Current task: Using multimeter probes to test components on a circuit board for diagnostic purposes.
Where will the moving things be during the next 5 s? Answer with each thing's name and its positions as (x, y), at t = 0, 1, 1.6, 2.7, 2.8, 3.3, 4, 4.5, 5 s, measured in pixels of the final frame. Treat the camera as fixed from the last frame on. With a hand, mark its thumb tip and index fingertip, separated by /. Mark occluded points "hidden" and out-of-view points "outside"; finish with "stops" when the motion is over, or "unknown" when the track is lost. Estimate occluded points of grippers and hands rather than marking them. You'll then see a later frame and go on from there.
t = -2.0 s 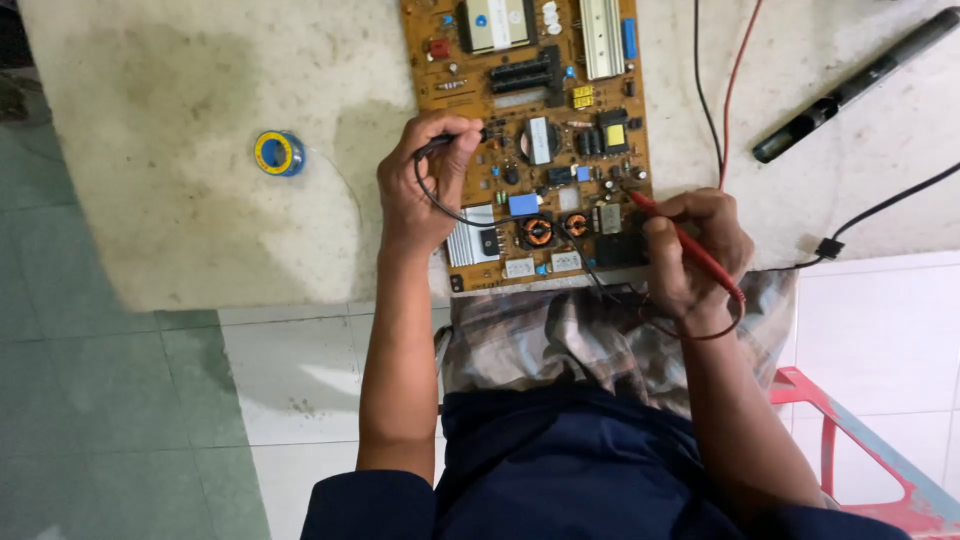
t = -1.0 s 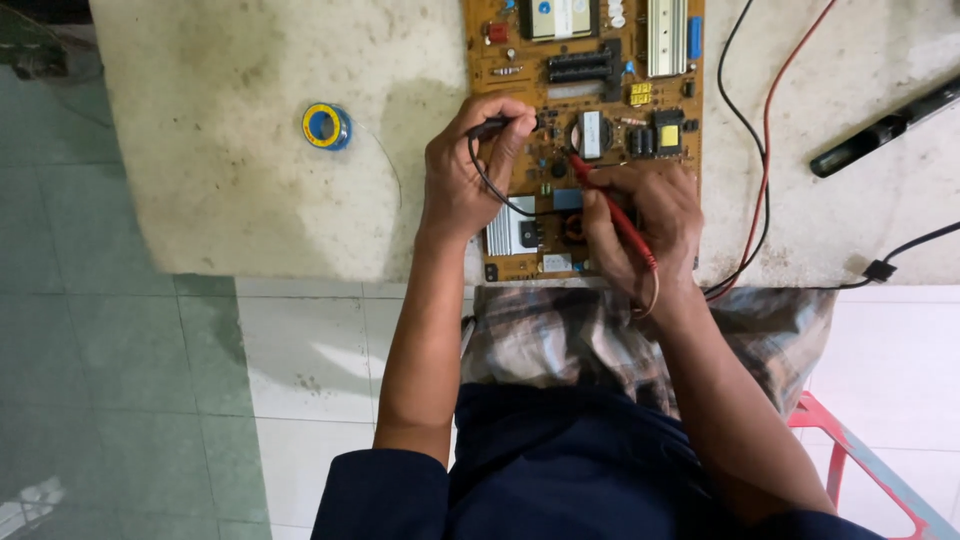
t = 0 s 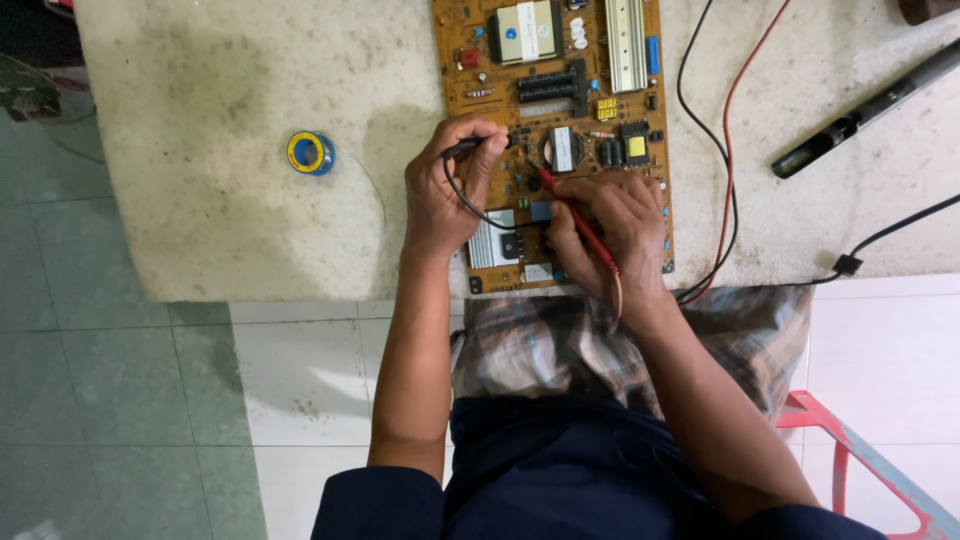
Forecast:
red multimeter probe: (578, 220) (629, 230) (621, 228) (625, 229) (623, 229) (626, 236) (619, 236) (627, 234) (628, 235)
right hand: (560, 205)/(556, 191) (601, 221)/(607, 201) (592, 220)/(598, 199) (593, 223)/(596, 201) (593, 221)/(598, 198) (595, 229)/(601, 208) (589, 225)/(589, 207) (599, 223)/(596, 205) (601, 221)/(600, 206)

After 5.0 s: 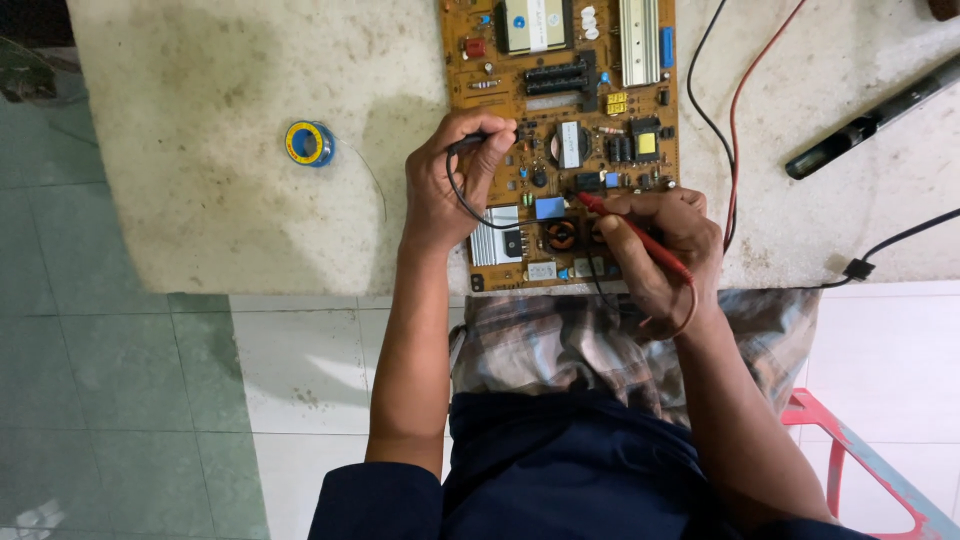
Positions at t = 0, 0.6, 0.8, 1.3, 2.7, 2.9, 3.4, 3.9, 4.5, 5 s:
black multimeter probe: (478, 138) (482, 136) (478, 135) (483, 141) (496, 146) (488, 143) (492, 145) (495, 145) (484, 144) (487, 143)
right hand: (609, 221)/(609, 205) (595, 230)/(598, 212) (594, 229)/(599, 211) (593, 229)/(599, 212) (588, 231)/(604, 213) (585, 239)/(598, 217) (586, 232)/(598, 214) stops

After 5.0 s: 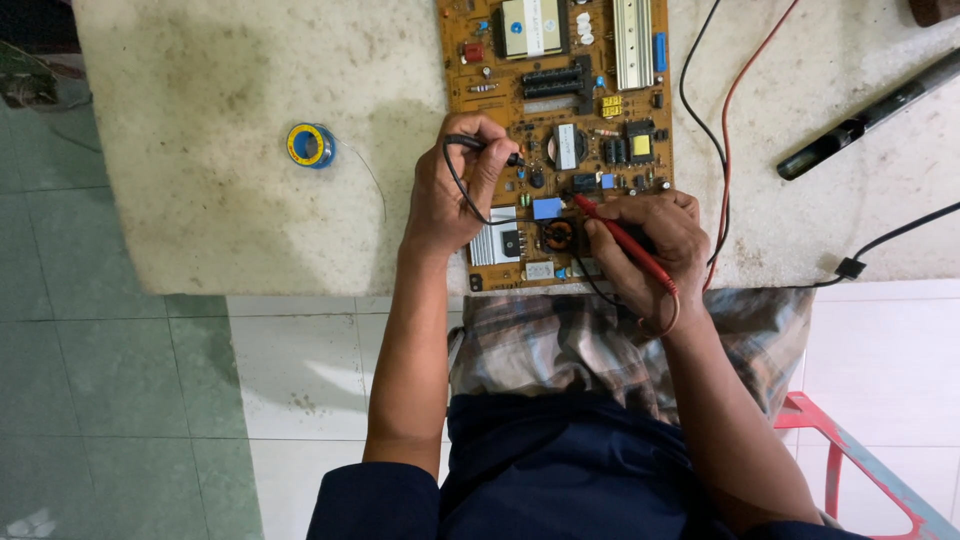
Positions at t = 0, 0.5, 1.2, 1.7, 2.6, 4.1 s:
black multimeter probe: (485, 145) (486, 145) (487, 148) (486, 148) (491, 148) (511, 162)
left hand: (504, 145)/(500, 134) (506, 146)/(502, 136) (506, 146)/(500, 137) (503, 145)/(500, 136) (511, 148)/(503, 139) (535, 161)/(536, 153)

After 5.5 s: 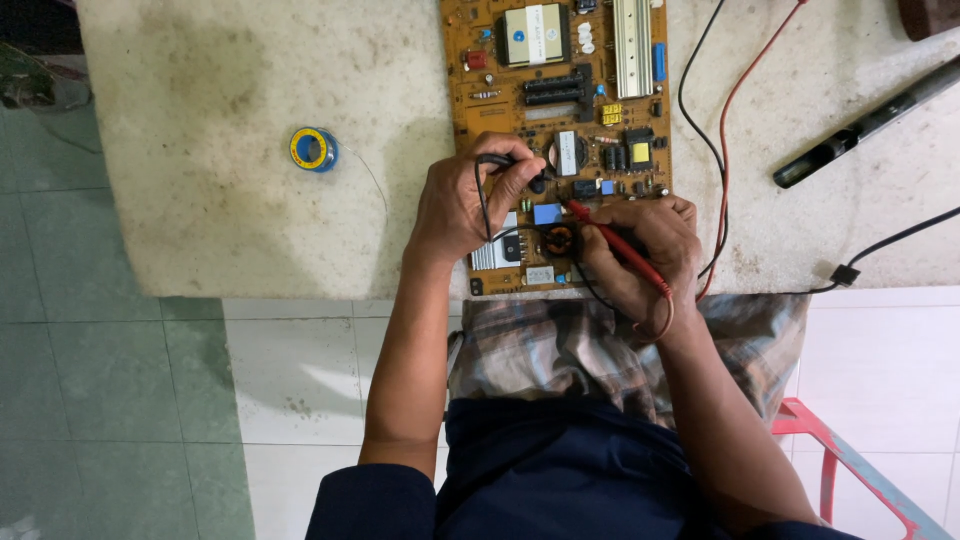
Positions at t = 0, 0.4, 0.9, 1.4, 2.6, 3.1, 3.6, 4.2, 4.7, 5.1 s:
black multimeter probe: (511, 164) (516, 158) (516, 159) (516, 151) (432, 137) (438, 144) (443, 150) (423, 205) (420, 172) (423, 150)
red multimeter probe: (619, 246) (628, 245) (651, 250) (647, 246) (804, 174) (798, 175) (797, 178) (687, 224) (680, 190) (690, 163)
brown circuit board: (558, 132) (558, 132) (558, 132) (558, 132) (558, 132) (558, 132) (558, 132) (549, 132) (540, 82) (534, 47)
left hand: (537, 165)/(533, 155) (540, 159)/(534, 159) (539, 155)/(529, 156) (542, 149)/(529, 149) (425, 130)/(422, 124) (433, 135)/(427, 129) (439, 140)/(432, 131) (435, 197)/(451, 171) (418, 148)/(435, 130) (418, 128)/(436, 115)
right hand: (579, 234)/(588, 221) (591, 233)/(603, 218) (616, 230)/(623, 217) (615, 227)/(620, 215) (770, 181)/(803, 157) (766, 177)/(793, 158) (768, 171)/(793, 156) (655, 208)/(658, 214) (624, 168)/(660, 164) (651, 141)/(672, 136)

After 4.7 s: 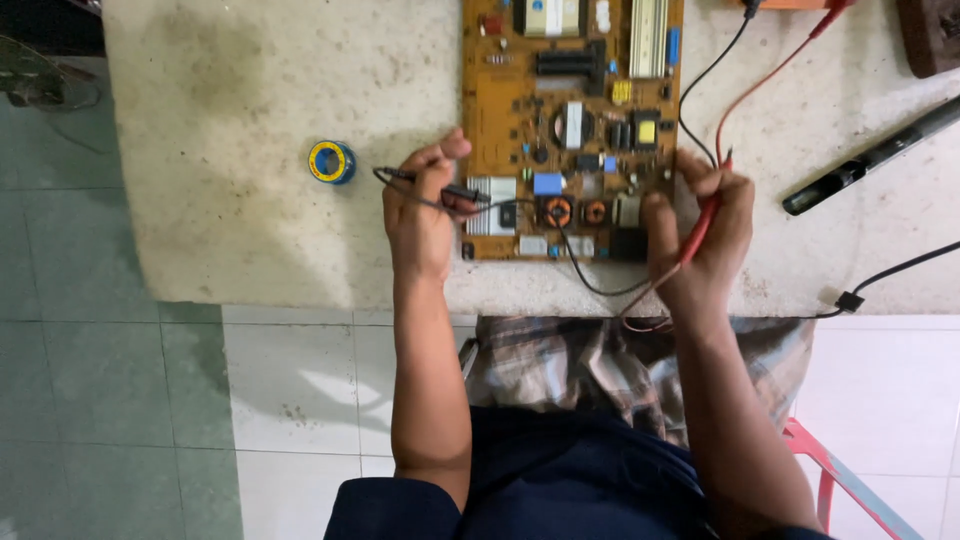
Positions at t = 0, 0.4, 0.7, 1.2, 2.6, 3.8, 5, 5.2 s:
black multimeter probe: (447, 187) (452, 166) (487, 177) (498, 174) (562, 182) (577, 185) stops
red multimeter probe: (706, 214) (715, 187) (707, 219) (739, 226) (697, 239) (683, 243) (670, 249) (668, 248)
brown circuit board: (567, 104) (563, 69) stops
left hand: (447, 164)/(464, 147) (448, 144)/(466, 132) (498, 180)/(495, 164) (510, 174)/(504, 157) (582, 185)/(569, 171) (589, 187)/(589, 170) stops
right hand: (651, 191)/(688, 188) (676, 165)/(699, 161) (691, 203)/(685, 185) (724, 208)/(725, 180) (665, 219)/(669, 207) (654, 221)/(653, 213) (641, 224)/(643, 220) (638, 223)/(641, 221)

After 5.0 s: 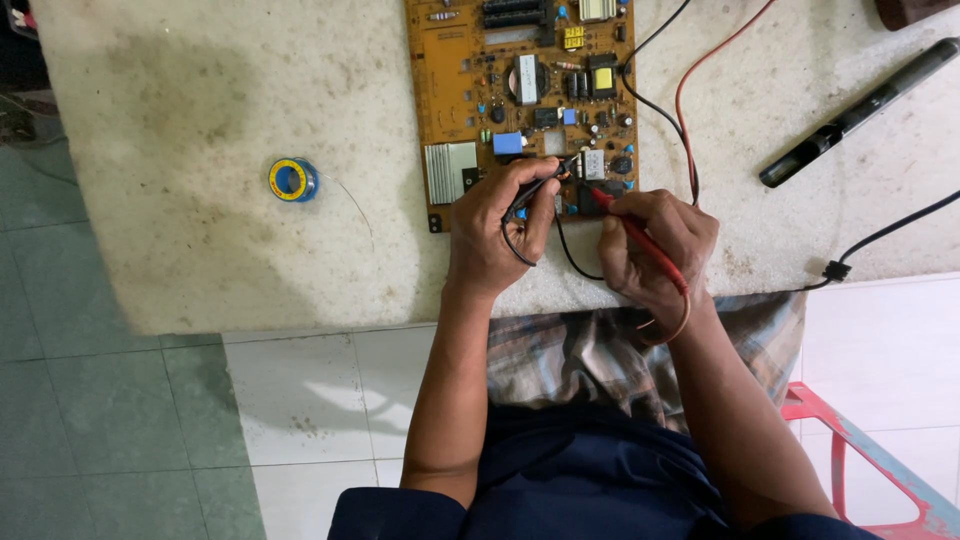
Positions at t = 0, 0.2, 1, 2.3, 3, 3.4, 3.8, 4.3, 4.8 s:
black multimeter probe: (538, 185) (539, 185) (541, 184) (506, 201) (506, 199) (499, 198) stops
red multimeter probe: (639, 239) (637, 237) (643, 237) (640, 238) (630, 249) (634, 227) (663, 192) (639, 214) (635, 217)
left hand: (554, 182)/(552, 166) (553, 181)/(552, 167) (554, 181)/(556, 162) (515, 195)/(498, 188) stops
right hand: (607, 215)/(609, 211) (604, 214)/(607, 211) (610, 215)/(612, 210) (604, 215)/(604, 212) (598, 220)/(602, 218) (600, 204)/(600, 201) (611, 184)/(622, 172) (592, 196)/(603, 191) (591, 197)/(599, 191)

